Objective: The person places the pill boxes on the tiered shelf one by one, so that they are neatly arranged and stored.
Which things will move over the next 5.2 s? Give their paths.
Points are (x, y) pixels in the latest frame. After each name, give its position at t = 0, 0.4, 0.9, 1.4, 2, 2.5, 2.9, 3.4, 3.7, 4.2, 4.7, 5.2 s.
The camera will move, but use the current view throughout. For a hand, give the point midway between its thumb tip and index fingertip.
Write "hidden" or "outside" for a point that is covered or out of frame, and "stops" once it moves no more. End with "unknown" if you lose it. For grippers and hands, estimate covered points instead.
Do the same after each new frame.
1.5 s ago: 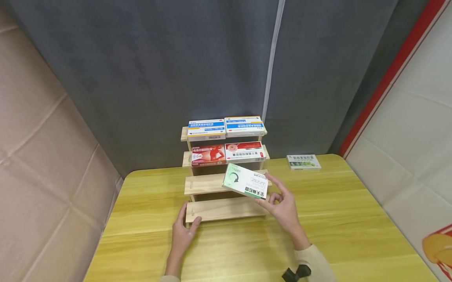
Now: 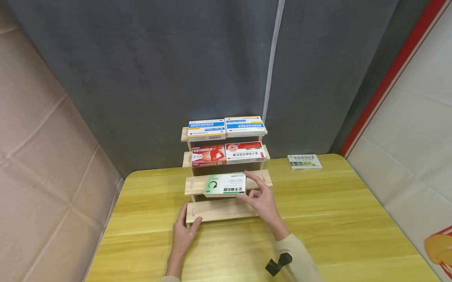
green and white pill box with circular logo: (225, 185) (217, 185) (212, 184) stops
right hand: (241, 185) (233, 185) (226, 184) (226, 183) (228, 184) (240, 183) (251, 182) (263, 183) (272, 184) (284, 184) (298, 180) (310, 175)

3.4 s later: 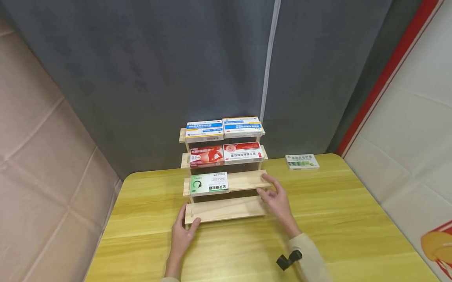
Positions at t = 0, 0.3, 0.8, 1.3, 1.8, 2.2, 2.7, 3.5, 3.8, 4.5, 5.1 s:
right hand: (261, 183) (270, 184) (282, 184) (295, 180) (307, 175) (311, 172) (315, 170) (312, 172) (311, 172) (308, 179) (308, 175)

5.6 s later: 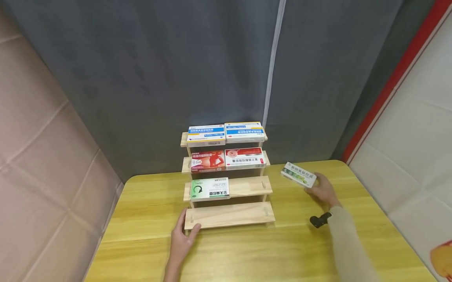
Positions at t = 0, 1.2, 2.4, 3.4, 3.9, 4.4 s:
white pill box with green picture strip: (299, 175) (302, 174) (306, 170) (304, 164) (300, 162) (293, 162)

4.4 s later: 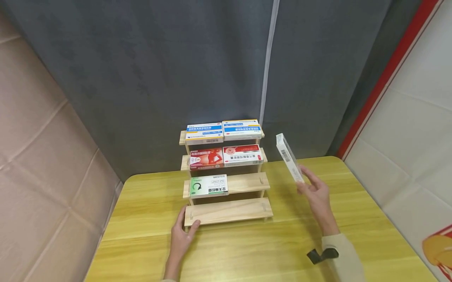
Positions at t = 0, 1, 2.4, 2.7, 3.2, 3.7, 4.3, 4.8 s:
white pill box with green picture strip: (290, 158) (272, 169) (262, 184) (262, 185) (261, 185) (260, 183) (257, 183) (255, 182)
right hand: (300, 175) (290, 181) (282, 189) (283, 190) (282, 189) (280, 187) (276, 185) (273, 182)

